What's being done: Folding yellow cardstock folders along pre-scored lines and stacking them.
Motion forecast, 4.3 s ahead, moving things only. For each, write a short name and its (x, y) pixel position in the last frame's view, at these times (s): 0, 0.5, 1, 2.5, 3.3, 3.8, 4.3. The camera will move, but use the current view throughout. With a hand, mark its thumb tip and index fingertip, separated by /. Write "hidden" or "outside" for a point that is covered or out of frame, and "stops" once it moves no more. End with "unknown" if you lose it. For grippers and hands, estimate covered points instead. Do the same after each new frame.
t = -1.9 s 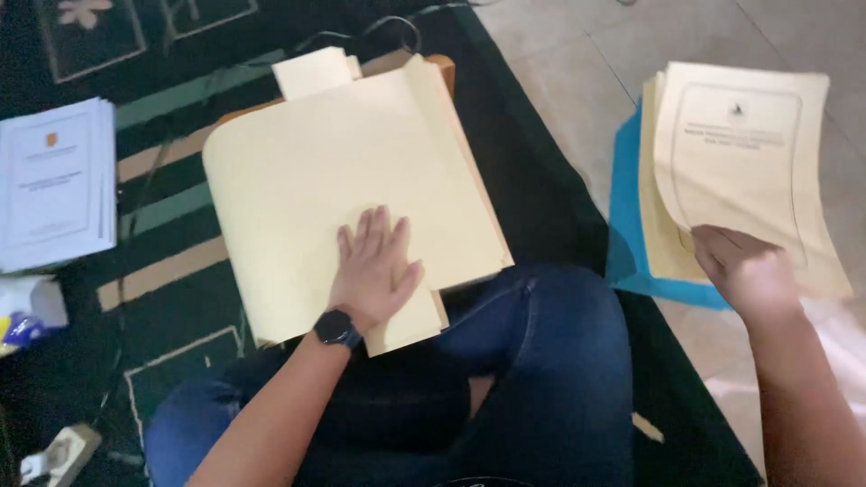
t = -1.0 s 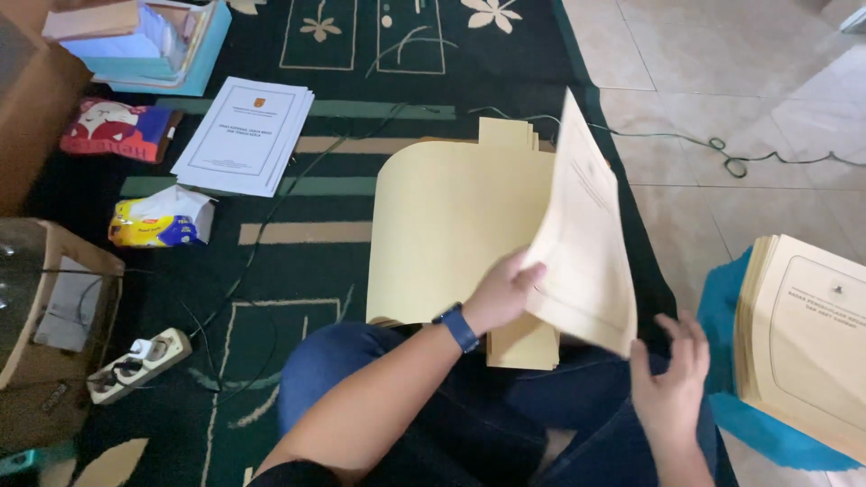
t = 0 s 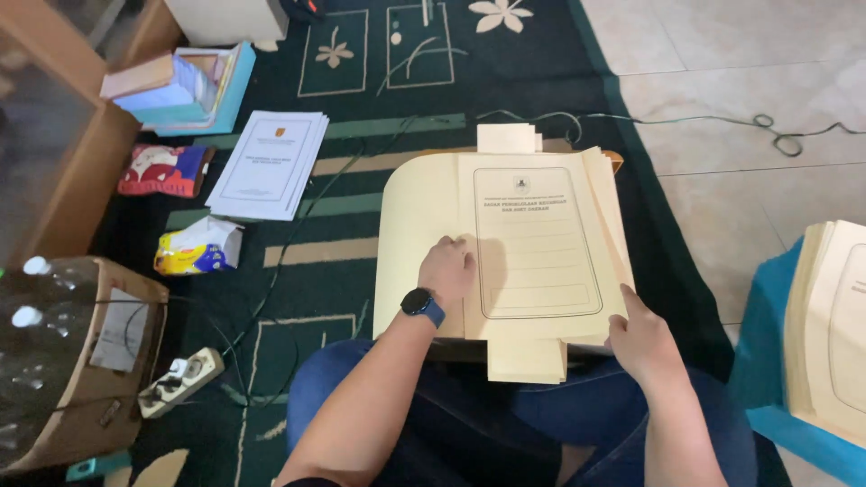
yellow cardstock folder: (533, 243) (530, 239) (470, 246) (482, 241) (486, 239) (483, 235) (480, 245)
left hand: (471, 257)/(463, 255) (468, 247)/(457, 258) (331, 250)/(333, 246) (477, 278)/(481, 243) (485, 274)/(487, 241) (485, 267)/(489, 238) (506, 326)/(491, 254)
right hand: (618, 320)/(629, 291) (556, 297)/(546, 268) (452, 340)/(448, 299) (609, 303)/(600, 271) (552, 181)/(569, 158) (548, 278)/(567, 238) (531, 346)/(542, 274)

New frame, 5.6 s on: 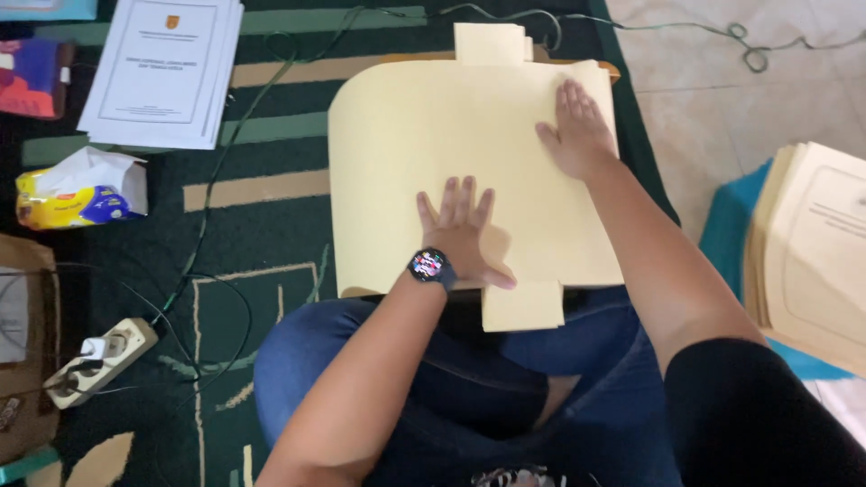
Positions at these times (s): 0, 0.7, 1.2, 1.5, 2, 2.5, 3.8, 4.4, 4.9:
yellow cardstock folder: (474, 176) (399, 174) stops
yellow cardstock folder: (823, 250) (823, 250) (819, 250) (811, 245) (814, 247) (830, 250) (534, 176) (538, 177) (531, 178)
left hand: (507, 288)/(486, 191) (601, 271)/(605, 255) (754, 292)/(731, 276) (739, 297)/(721, 268) (736, 301)/(721, 275) (742, 297)/(729, 298) (527, 221)/(531, 217) (522, 217)/(528, 215) (517, 205)/(524, 217)
right hand: (544, 125)/(566, 86) (705, 297)/(708, 281) outside/(829, 317) (819, 325)/(803, 316) (823, 326)/(810, 320) (842, 334)/(860, 334) (622, 238)/(629, 214) (626, 230)/(628, 221) (656, 220)/(593, 196)

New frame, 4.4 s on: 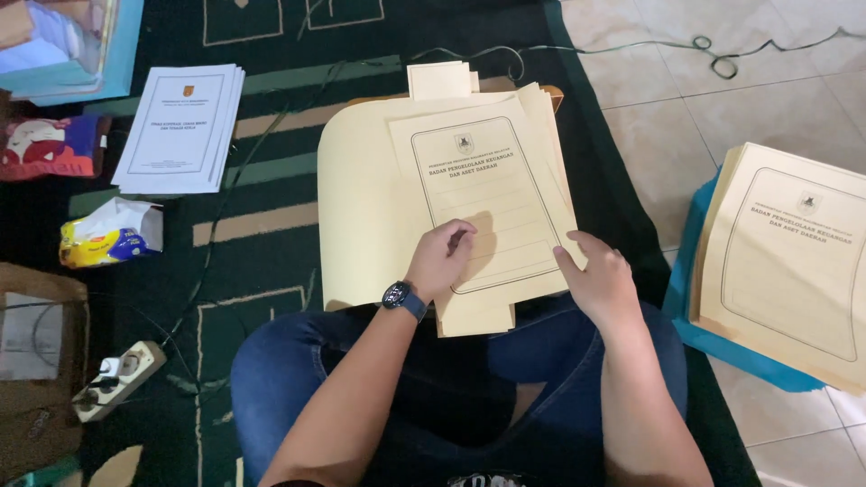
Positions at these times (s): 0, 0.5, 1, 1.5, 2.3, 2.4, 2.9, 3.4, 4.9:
yellow cardstock folder: (483, 199) (475, 201) (472, 199) (434, 205) (430, 203) (430, 203) (442, 198) (448, 200) (430, 205)
left hand: (468, 238)/(475, 236) (462, 226)/(473, 238) (373, 250)/(380, 240) (270, 194)/(326, 213) (282, 225)/(276, 223) (278, 218)/(274, 218) (288, 219)/(270, 209) (470, 234)/(461, 201) (475, 294)/(479, 248)
right hand: (561, 245)/(571, 236) (581, 233)/(530, 214) (466, 292)/(445, 241) (440, 302)/(433, 272) (559, 247)/(575, 219) (557, 246)/(577, 218) (574, 237)/(579, 216) (555, 246)/(548, 227) (502, 257)/(526, 210)

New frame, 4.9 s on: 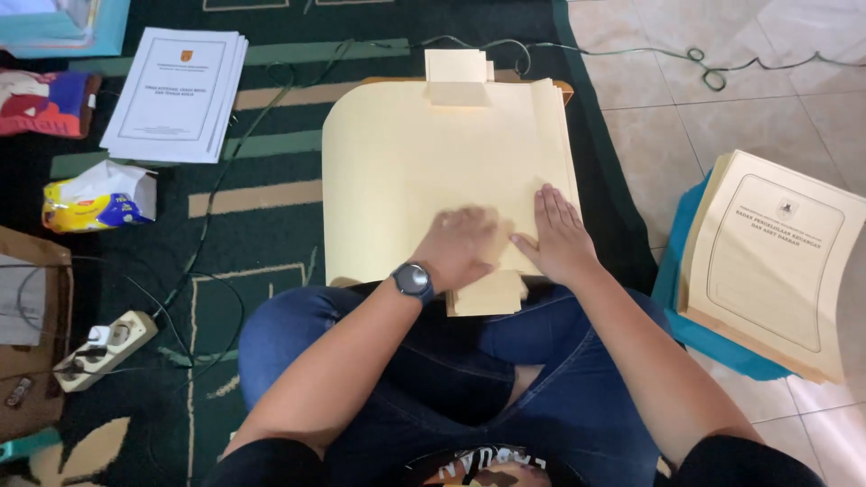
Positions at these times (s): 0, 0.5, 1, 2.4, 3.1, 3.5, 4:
yellow cardstock folder: (449, 183) (449, 173) (458, 176) (454, 177) (452, 118) (457, 93) (459, 107)
stack of unfolded yellow folders: (449, 187) (449, 187) (449, 187) (449, 181) (451, 123) (459, 99) (461, 113)
small wooden lap table: (468, 183) (468, 183) (468, 183) (470, 182) (472, 134) (476, 113) (477, 122)
left hand: (492, 270)/(498, 226) (480, 286)/(460, 192) (484, 293)/(468, 193) (416, 261)/(441, 206) (427, 178)/(443, 140) (457, 157)/(458, 110) (412, 177)/(405, 203)
right hand: (515, 238)/(540, 196) (496, 281)/(490, 207) (446, 93)/(471, 64) (546, 225)/(568, 200) (542, 158)/(564, 138) (556, 122)/(577, 100) (552, 139)/(596, 118)

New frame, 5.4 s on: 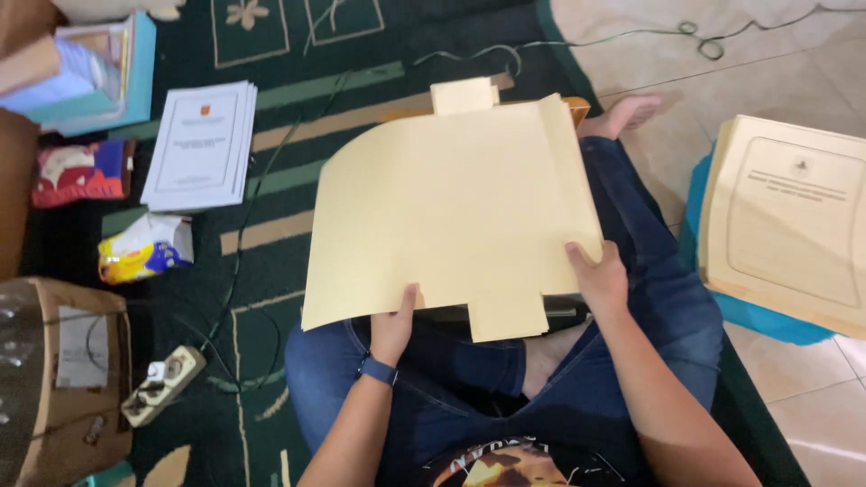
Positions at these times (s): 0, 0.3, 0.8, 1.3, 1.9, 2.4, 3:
yellow cardstock folder: (453, 214) (462, 212) (456, 226) (451, 212) (473, 220) (489, 204) (480, 224)
stack of unfolded yellow folders: (456, 218) (465, 216) (459, 230) (454, 216) (476, 224) (491, 208) (483, 228)
small wooden lap table: (484, 214) (494, 213) (483, 231) (480, 222) (505, 225) (513, 212) (507, 222)
left hand: (417, 288)/(400, 282) (418, 281)/(406, 279) (419, 287)/(408, 281) (416, 276)/(409, 270) (408, 293)/(395, 284) (403, 267)/(385, 263) (424, 302)/(402, 297)
right hand: (568, 244)/(595, 250) (578, 254)/(603, 261) (552, 253)/(577, 228) (550, 236)/(578, 213) (552, 261)/(574, 231) (559, 250)/(574, 222) (581, 252)/(608, 218)

